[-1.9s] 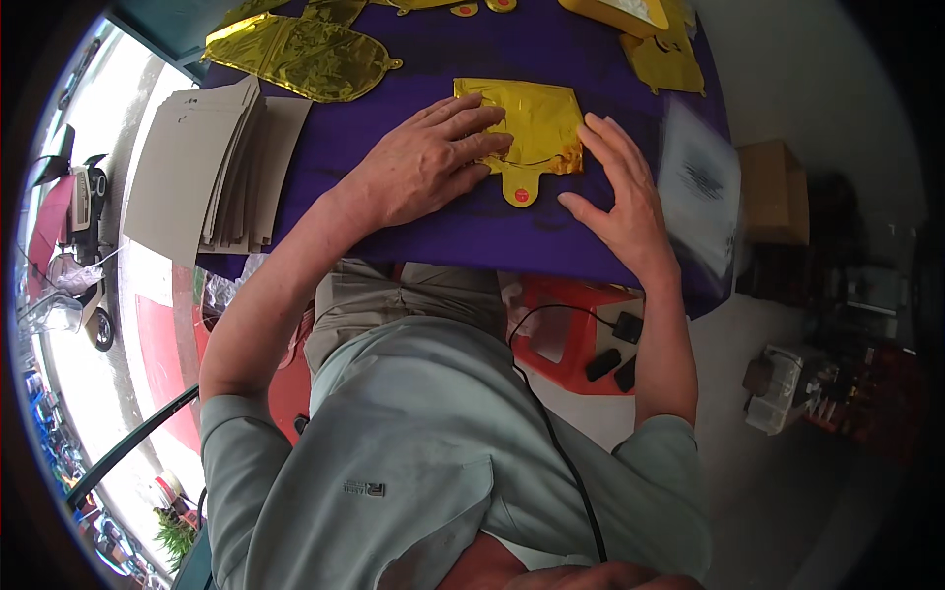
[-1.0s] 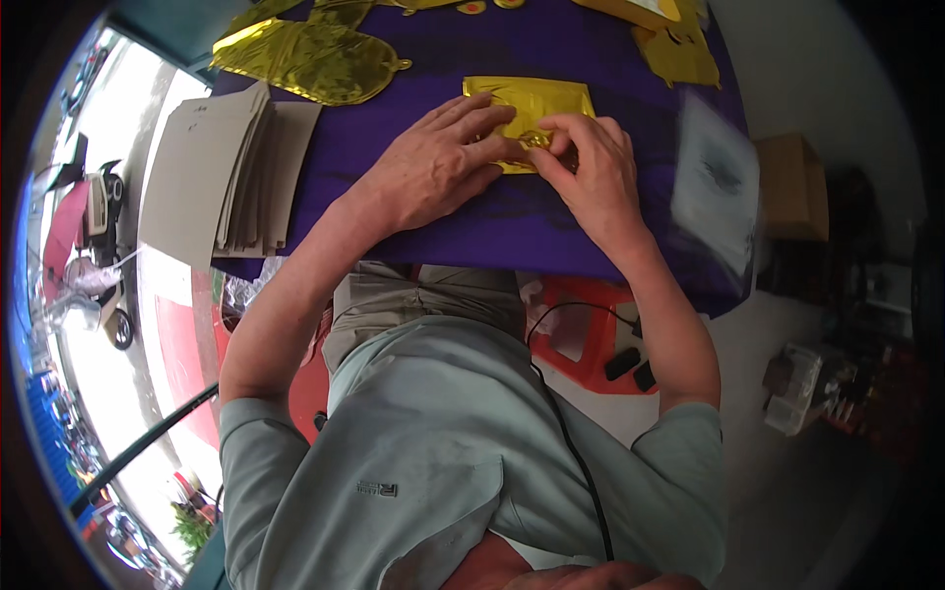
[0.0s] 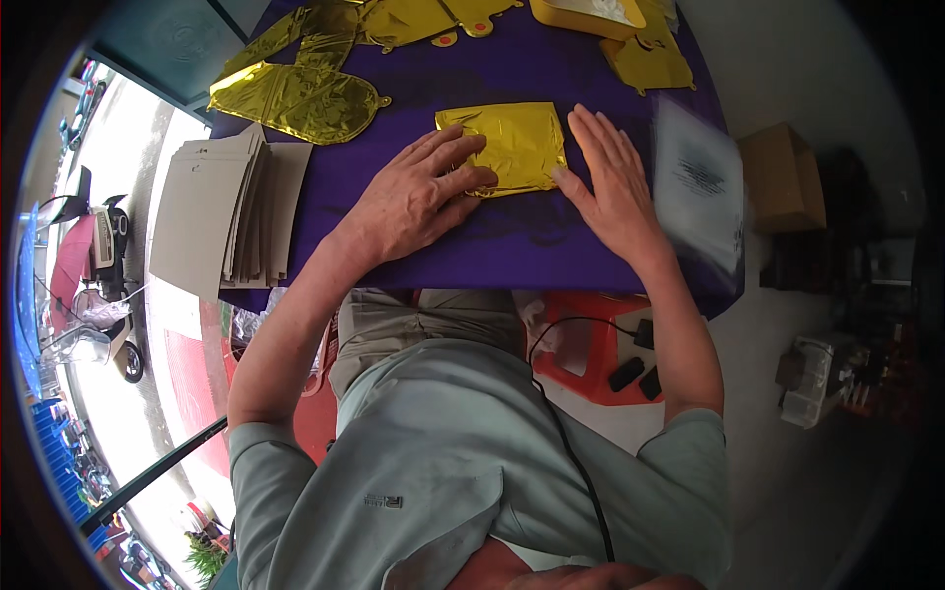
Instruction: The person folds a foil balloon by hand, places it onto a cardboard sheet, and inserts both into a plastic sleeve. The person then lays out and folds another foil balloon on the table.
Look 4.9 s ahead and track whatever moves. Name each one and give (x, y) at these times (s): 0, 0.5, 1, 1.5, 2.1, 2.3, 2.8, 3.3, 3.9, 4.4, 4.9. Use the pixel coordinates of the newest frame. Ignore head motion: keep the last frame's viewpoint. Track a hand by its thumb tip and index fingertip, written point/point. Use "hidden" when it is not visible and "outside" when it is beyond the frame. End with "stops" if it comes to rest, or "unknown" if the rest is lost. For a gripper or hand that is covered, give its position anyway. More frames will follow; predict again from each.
folded gold foil balloon: (502, 147) (502, 148) (503, 147) (505, 149) (511, 171) (515, 206) (520, 219) (497, 155) (545, 76) (541, 87) (536, 89)
left hand: (472, 200)/(487, 176) (468, 200)/(487, 175) (472, 201)/(487, 177) (476, 200)/(492, 175) (481, 229)/(495, 203) (479, 274)/(499, 241) (485, 289)/(512, 262) (387, 241)/(361, 169) (214, 303)/(200, 277) (228, 291)/(214, 284) (235, 288)/(221, 269)
right hand: (560, 166)/(578, 113) (552, 131)/(569, 134) (556, 131)/(575, 134) (531, 84)/(547, 62) (524, 217)/(517, 134) (520, 285)/(506, 206) (533, 271)/(524, 251) (550, 171)/(541, 147) (577, 65)/(565, 75) (584, 80)/(592, 71) (569, 76)/(555, 83)

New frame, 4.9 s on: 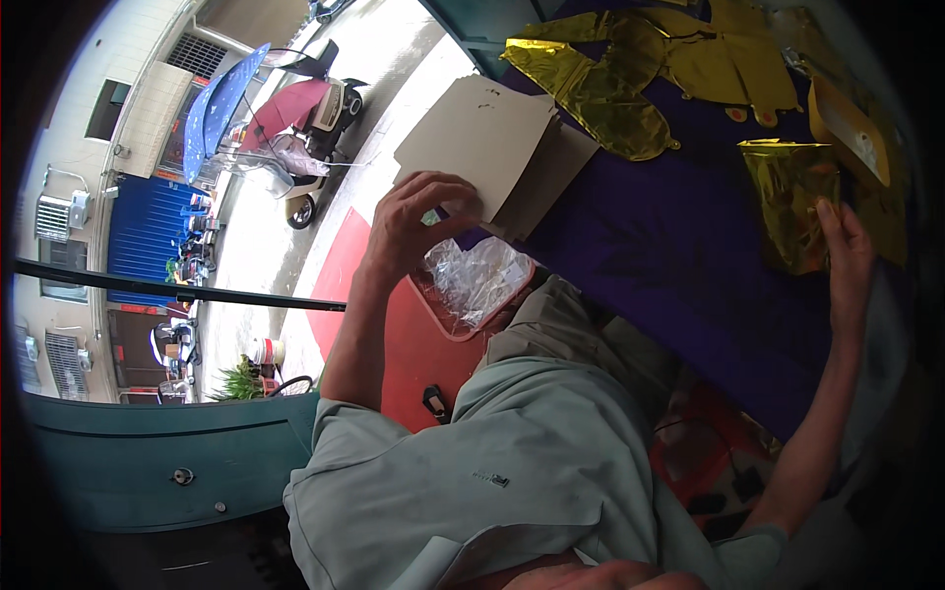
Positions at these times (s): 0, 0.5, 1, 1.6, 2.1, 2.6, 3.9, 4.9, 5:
folded gold foil balloon: (793, 204) (786, 206) (784, 206) (894, 206) (824, 247) (752, 271) (831, 238) (759, 268) (759, 267)
cardboard backing sheet: (475, 143) (475, 141) (463, 128) (691, 231) (755, 254) (757, 266) stops
left hand: (470, 220)/(468, 197) (468, 213)/(470, 199) (461, 182)/(457, 172) (679, 314)/(714, 302) (776, 316)/(805, 311) (856, 132)/(859, 127) (745, 246)/(743, 236) (708, 287)/(747, 228) (713, 294)/(754, 253)
right hand: (821, 207)/(808, 207) (818, 205)/(804, 205) (817, 204)/(802, 207) (916, 229)/(906, 212) (845, 242)/(837, 256) (769, 250)/(757, 252) (859, 231)/(847, 226) (764, 237)/(768, 258) (762, 237)/(767, 259)

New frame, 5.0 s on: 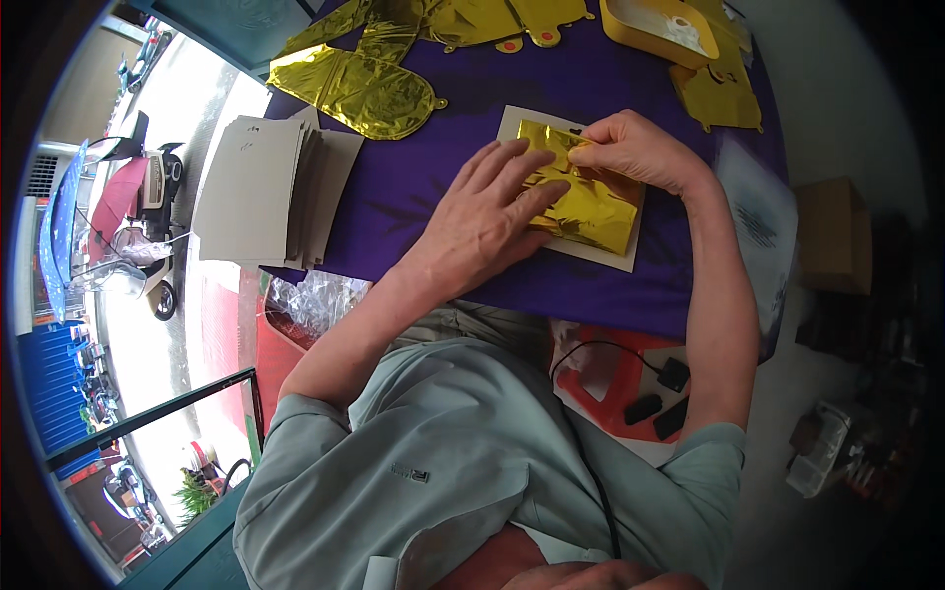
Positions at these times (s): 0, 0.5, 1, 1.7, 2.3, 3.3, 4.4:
left hand: (534, 233)/(560, 178) (543, 235)/(555, 188) (553, 213)/(556, 164) (580, 226)/(579, 144) (582, 227)/(594, 157) (585, 231)/(610, 176) (593, 236)/(612, 169)
right hand: (571, 156)/(586, 175) (605, 142)/(616, 154) (610, 145)/(621, 145) (649, 198)/(657, 202) (642, 199)/(647, 200) (639, 202)/(646, 200) (642, 183)/(656, 147)

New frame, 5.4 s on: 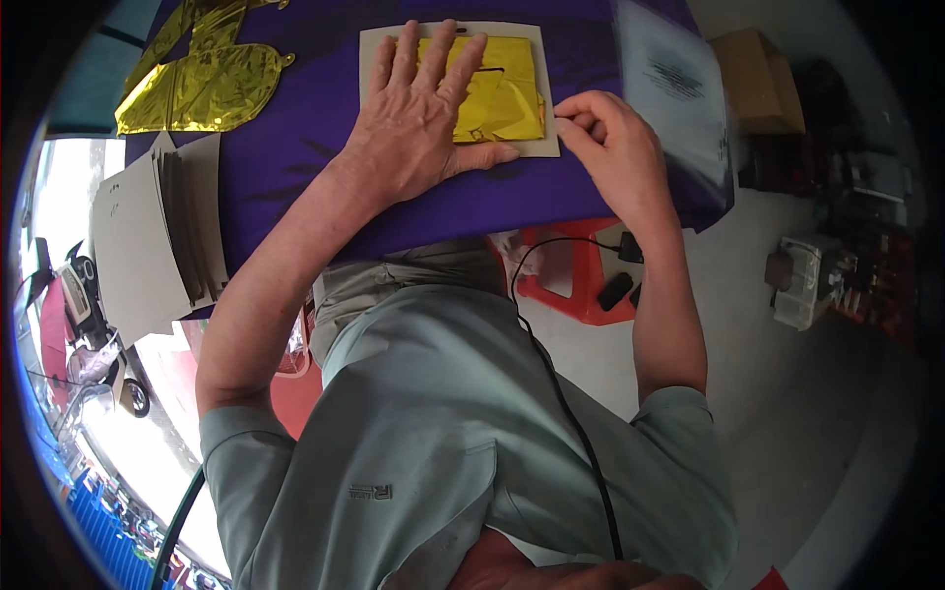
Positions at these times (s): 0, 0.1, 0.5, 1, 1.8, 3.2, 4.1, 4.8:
left hand: (515, 129)/(485, 30) (507, 145)/(477, 35) (505, 144)/(476, 36) (504, 141)/(473, 36) (497, 129)/(494, 50) (506, 137)/(517, 74) (509, 132)/(500, 51) (507, 129)/(479, 40)
right hand: (567, 121)/(570, 110) (558, 120)/(564, 111) (547, 113)/(559, 98) (542, 122)/(557, 138) (535, 117)/(531, 119) (526, 161)/(533, 108) (531, 93)/(532, 38) (645, 105)/(674, 74)

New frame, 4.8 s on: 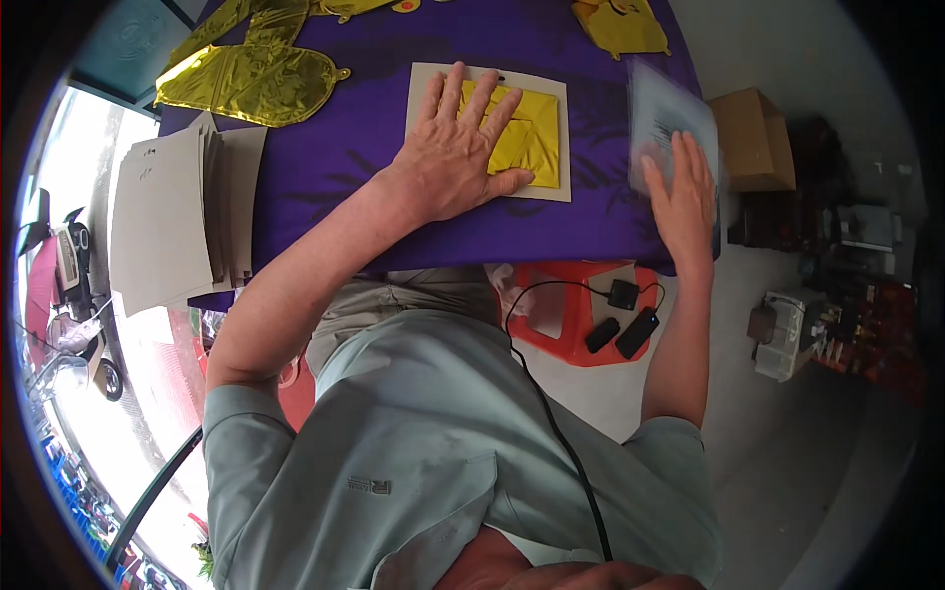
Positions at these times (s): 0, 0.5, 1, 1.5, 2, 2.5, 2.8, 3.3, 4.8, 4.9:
clear plastic sleeve: (675, 140) (675, 140) (674, 141) (677, 145) (669, 143) (459, 9) (299, 49) (288, 101) (380, 15) outside
left hand: (527, 173)/(512, 89) (493, 80)/(471, 28) (379, 55)/(394, 42) (507, 145)/(517, 130) (668, 154)/(680, 159) (393, 30)/(462, 21) (258, 91)/(300, 74) (215, 131)/(254, 131) (326, 10)/(310, 28) outside/(329, 15)
right hand: (647, 161)/(675, 134) (660, 167)/(666, 149) (692, 163)/(695, 166) (718, 159)/(723, 154) (689, 218)/(713, 181) (636, 81)/(556, 54) (488, 9)/(454, 8) (395, 2)/(385, 31) (460, 47)/(459, 12) (528, 54)/(529, 11)

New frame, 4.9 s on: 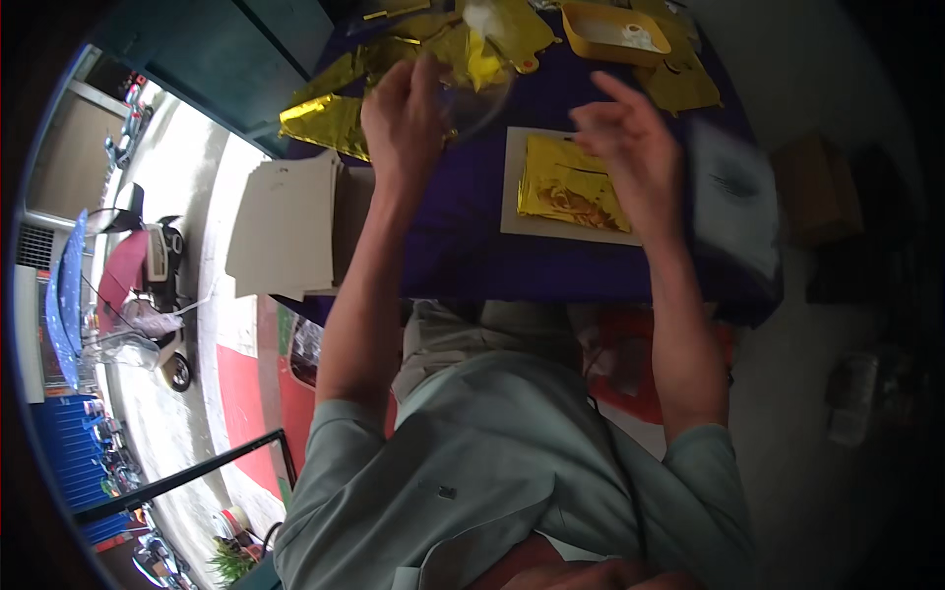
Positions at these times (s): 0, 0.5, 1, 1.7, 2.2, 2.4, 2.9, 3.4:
folded gold foil balloon: (576, 184) (576, 184) (609, 284) (630, 336) (626, 319) (621, 315) (616, 309) (610, 308)
cardboard backing sheet: (573, 186) (573, 186) (605, 283) (619, 331) (613, 318) (613, 314) (606, 308) (605, 307)
clear plastic sleeve: (480, 66) (542, 109) (570, 178) (553, 185) (556, 192) (555, 193) (552, 193) (546, 202)
left hand: (436, 66)/(440, 82) (516, 90)/(544, 97) (573, 180)/(590, 184) (543, 194)/(537, 189) (558, 233)/(554, 221) (546, 243)/(547, 230) (517, 258)/(516, 248) (510, 274)/(515, 262)
right hand: (593, 118)/(592, 82) (628, 296)/(607, 282) (628, 315)/(613, 298) (656, 346)/(651, 316) (654, 322)/(647, 297) (652, 323)/(647, 297) (645, 319)/(640, 296) (640, 319)/(636, 298)

